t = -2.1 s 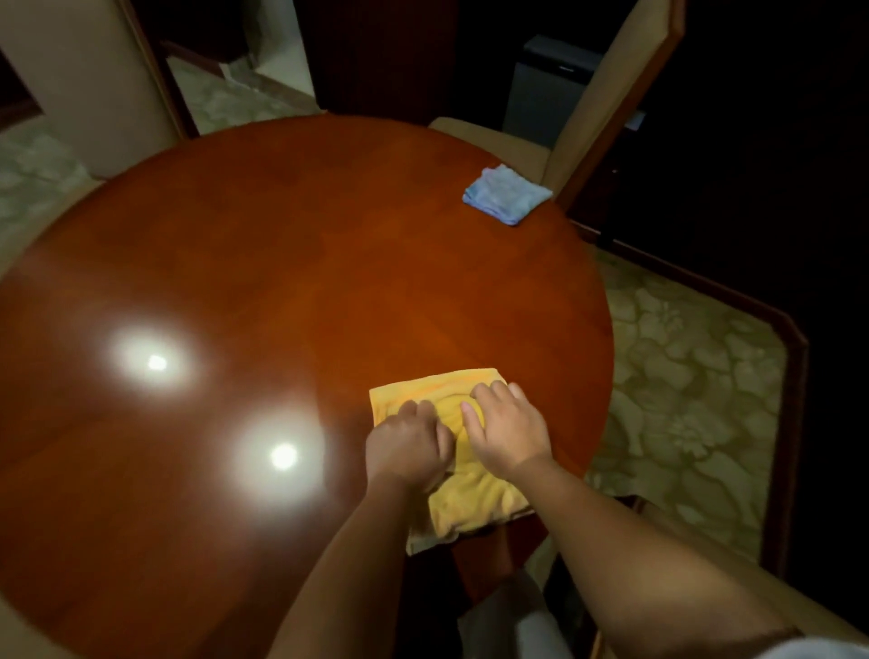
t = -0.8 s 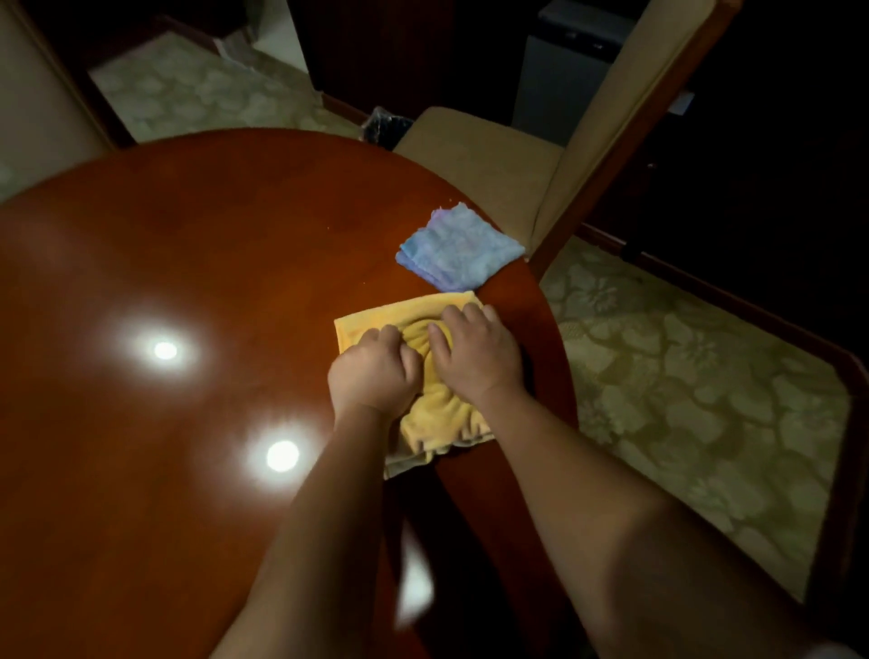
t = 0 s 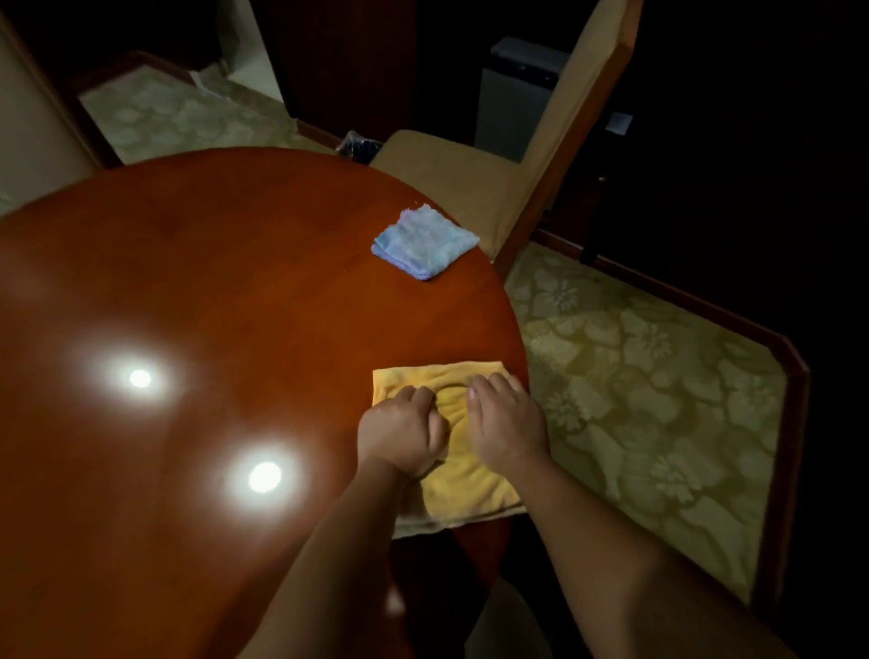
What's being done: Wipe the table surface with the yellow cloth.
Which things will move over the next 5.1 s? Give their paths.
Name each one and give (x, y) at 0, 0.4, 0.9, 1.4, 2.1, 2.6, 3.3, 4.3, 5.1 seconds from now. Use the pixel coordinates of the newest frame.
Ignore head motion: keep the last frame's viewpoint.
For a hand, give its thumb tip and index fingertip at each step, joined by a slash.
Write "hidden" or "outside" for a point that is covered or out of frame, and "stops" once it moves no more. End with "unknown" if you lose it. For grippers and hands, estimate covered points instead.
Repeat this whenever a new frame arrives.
yellow cloth: (452, 444) (456, 345) (449, 323) (388, 416) (330, 315) (285, 257) (248, 224) (323, 209) (312, 183)
left hand: (437, 411)/(426, 413) (439, 316)/(428, 329) (435, 296)/(415, 305) (356, 392)/(348, 399) (296, 289)/(296, 308) (250, 227)/(249, 252) (207, 205)/(207, 220) (296, 196)/(295, 208) (288, 164)/(279, 180)
right hand: (471, 386)/(475, 393) (463, 294)/(468, 306) (449, 278)/(459, 290) (374, 365)/(389, 368) (315, 269)/(333, 279) (262, 215)/(274, 220) (219, 179)/(239, 190) (314, 183)/(316, 176) (286, 159)/(293, 159)

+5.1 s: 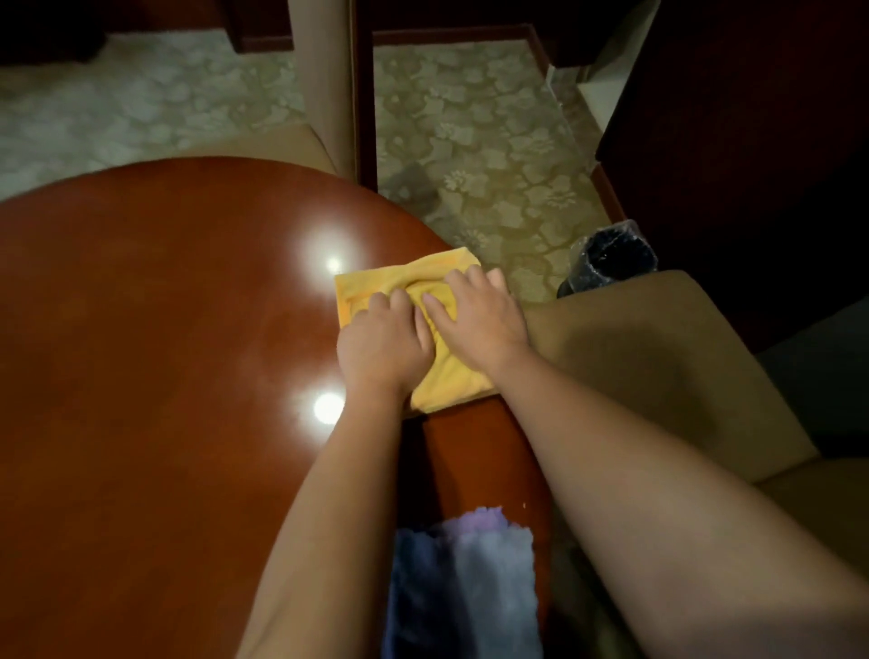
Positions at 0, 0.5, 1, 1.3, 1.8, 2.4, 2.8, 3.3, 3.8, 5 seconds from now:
yellow cloth: (434, 340) (470, 428) (457, 399) (434, 302) (415, 257) (378, 337) (311, 470) (294, 476) (280, 334) (209, 551)
left hand: (418, 305)/(398, 309) (465, 412)/(442, 410) (446, 356)/(432, 366) (417, 259)/(405, 278) (389, 208)/(380, 226) (354, 306)/(343, 315) (279, 430)/(274, 437) (247, 441)/(259, 444) (237, 295)/(244, 316) (148, 539)/(165, 533)
right hand: (426, 293)/(448, 287) (476, 427)/(505, 404) (460, 369)/(482, 345) (430, 263)/(448, 256) (408, 213)/(421, 204) (373, 309)/(389, 290) (294, 444)/(332, 415) (289, 431)/(323, 420) (267, 296)/(300, 296) (175, 490)/(222, 477)

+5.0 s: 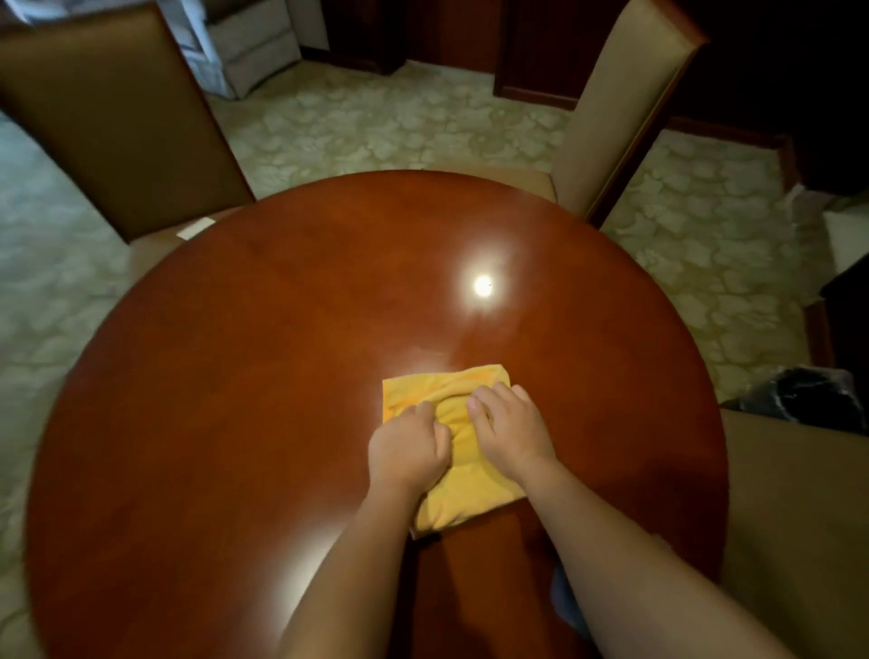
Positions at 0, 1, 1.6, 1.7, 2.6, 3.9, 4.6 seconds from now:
yellow cloth: (459, 448) (446, 345) (458, 258) (458, 246) (531, 219) (431, 521) (398, 650)
left hand: (441, 419)/(428, 423) (428, 316)/(419, 329) (441, 229)/(434, 240) (441, 216)/(434, 229) (518, 188)/(507, 194) (409, 489)/(396, 499) (367, 599)/(363, 590)
right hand: (468, 398)/(471, 407) (462, 297)/(467, 313) (466, 214)/(470, 227) (466, 201)/(470, 214) (545, 179)/(546, 192) (455, 477)/(465, 485) (429, 569)/(441, 573)

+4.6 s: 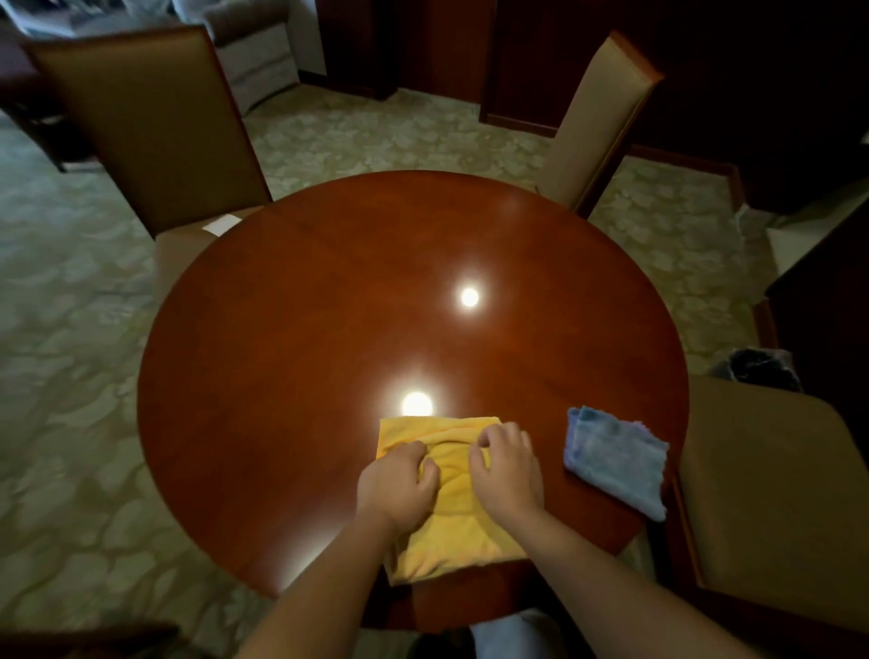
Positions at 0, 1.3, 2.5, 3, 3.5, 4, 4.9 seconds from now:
yellow cloth: (454, 497) (441, 416) (426, 460) (439, 496) (450, 548) (395, 406) (409, 402)
left hand: (432, 456)/(422, 462) (419, 386)/(419, 360) (417, 406)/(411, 382) (419, 447)/(406, 414) (431, 514)/(409, 471) (379, 376)/(369, 354) (392, 381)/(382, 354)
right hand: (474, 441)/(481, 449) (473, 354)/(471, 339) (435, 429)/(437, 386) (444, 462)/(434, 421) (456, 516)/(442, 461) (399, 377)/(396, 348) (411, 384)/(411, 352)

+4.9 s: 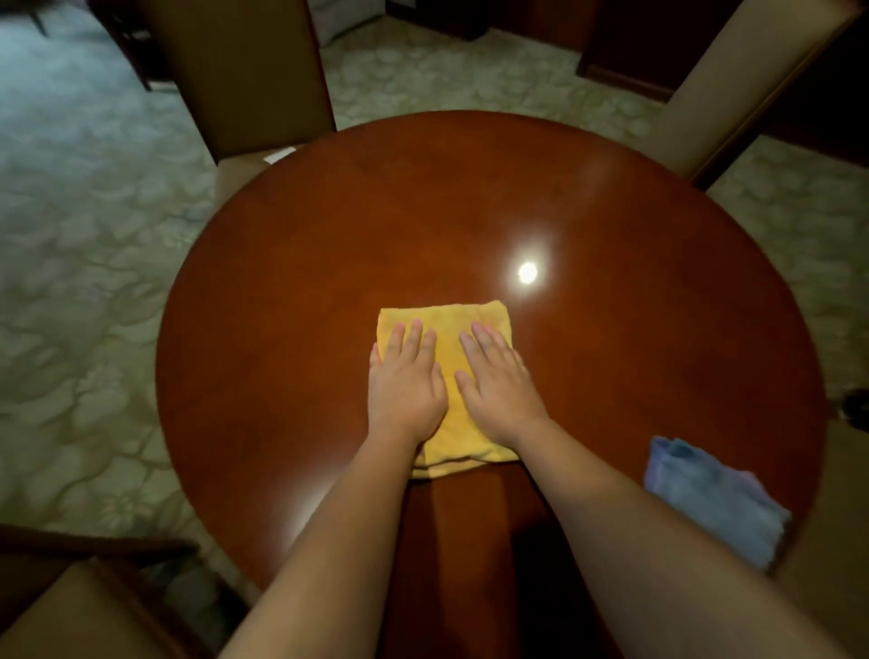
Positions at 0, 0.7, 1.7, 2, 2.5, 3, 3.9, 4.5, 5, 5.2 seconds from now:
yellow cloth: (452, 389) (528, 578) (520, 321) (476, 420) (369, 609) (274, 424) (260, 254) (296, 200) (317, 169) (329, 165)
left hand: (435, 360)/(429, 325) (519, 538)/(496, 476) (511, 295)/(514, 265) (463, 402)/(460, 371) (338, 591)/(322, 526) (242, 394)/(236, 362) (245, 226)/(248, 207) (293, 172)/(309, 160) (317, 136)/(341, 135) (330, 131)/(356, 133)
right hand: (458, 367)/(464, 329) (553, 555)/(540, 473) (529, 306)/(547, 276) (485, 400)/(496, 356) (367, 608)/(365, 507) (262, 390)/(273, 342) (257, 221)/(276, 202) (298, 172)/(329, 167) (323, 142)/(357, 141) (340, 138)/(371, 140)

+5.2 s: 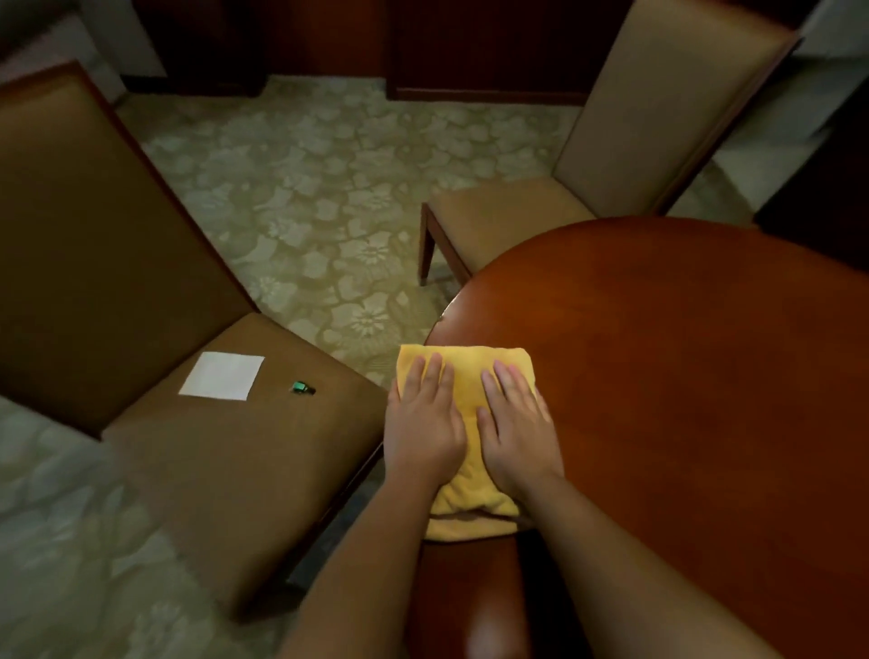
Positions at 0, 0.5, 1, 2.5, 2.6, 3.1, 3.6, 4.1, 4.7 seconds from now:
yellow cloth: (471, 442) (490, 367) (513, 311) (601, 247) (603, 248) (620, 243) (657, 237) (711, 249) (794, 260)
left hand: (456, 398)/(447, 361) (485, 326)/(490, 300) (517, 272)/(521, 256) (615, 223)/(625, 221) (616, 224)/(628, 221) (638, 220)/(653, 221) (685, 210)/(708, 220) (740, 236)/(771, 240) (834, 244)/(855, 260)
right hand: (481, 402)/(484, 364) (509, 337)/(521, 310) (536, 285)/(552, 263) (639, 224)/(655, 225) (640, 224)/(659, 225) (656, 225)/(677, 228) (693, 227)/(714, 239) (746, 240)/(769, 260) (843, 258)/outside

